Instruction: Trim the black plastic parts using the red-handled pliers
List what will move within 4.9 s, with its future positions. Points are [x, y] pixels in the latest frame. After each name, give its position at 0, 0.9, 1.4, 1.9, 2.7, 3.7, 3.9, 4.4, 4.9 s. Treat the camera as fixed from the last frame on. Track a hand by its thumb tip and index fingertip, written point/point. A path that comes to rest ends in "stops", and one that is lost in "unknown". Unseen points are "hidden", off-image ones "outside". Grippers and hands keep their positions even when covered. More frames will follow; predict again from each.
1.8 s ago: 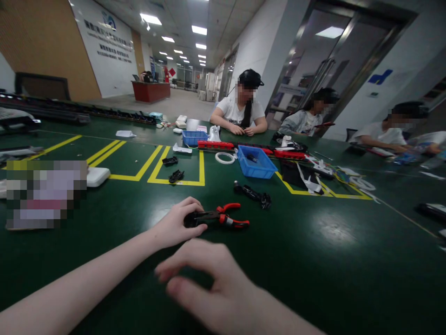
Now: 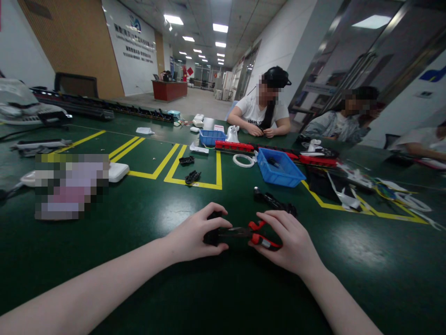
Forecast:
left hand: [223, 248]/[232, 229] [229, 253]/[232, 234] [228, 252]/[235, 226] [227, 251]/[237, 224] [228, 255]/[234, 237] [227, 255]/[240, 224] [227, 254]/[239, 226] [228, 257]/[236, 227] [225, 259]/[235, 220]
right hand: [254, 238]/[255, 214] [250, 246]/[257, 223] [254, 242]/[263, 215] [252, 243]/[258, 218] [251, 246]/[257, 225] [249, 243]/[255, 225] [249, 243]/[256, 225] [249, 241]/[256, 224] [245, 243]/[251, 225]

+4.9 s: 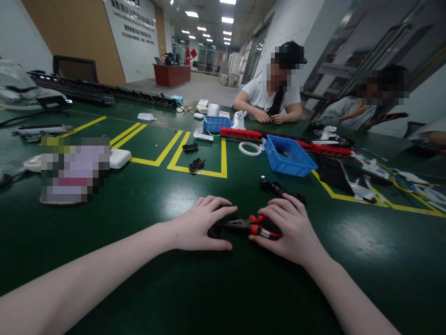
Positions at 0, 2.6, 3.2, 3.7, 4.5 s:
left hand: [230, 247]/[241, 209] [253, 320]/[252, 311] [217, 244]/[231, 220] [216, 241]/[230, 219] [215, 241]/[228, 219]

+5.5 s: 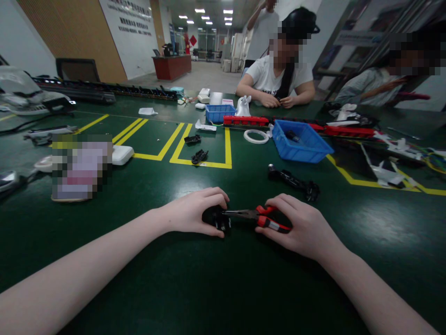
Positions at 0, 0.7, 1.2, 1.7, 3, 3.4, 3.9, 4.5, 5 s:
red-handled pliers: [261, 217] [264, 218] [261, 218] [263, 217] [269, 214] [266, 215] [268, 214] [265, 214] [268, 214]
right hand: [259, 225]/[264, 208] [261, 226]/[267, 208] [260, 226]/[267, 208] [261, 226]/[268, 208] [268, 223]/[273, 200] [264, 223]/[270, 203] [267, 224]/[273, 203] [263, 222]/[270, 204] [265, 224]/[272, 207]

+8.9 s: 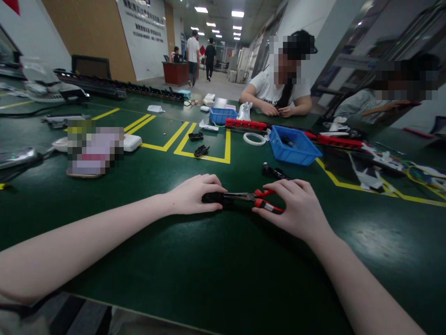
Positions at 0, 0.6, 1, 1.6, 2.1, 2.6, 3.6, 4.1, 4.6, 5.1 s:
left hand: [221, 208]/[228, 195] [219, 209]/[226, 197] [220, 209]/[224, 196] [220, 209]/[224, 197] [219, 208]/[224, 198] [216, 206]/[228, 194] [217, 206]/[226, 198] [216, 206]/[221, 201] [219, 196]/[225, 191] [219, 191]/[219, 184]

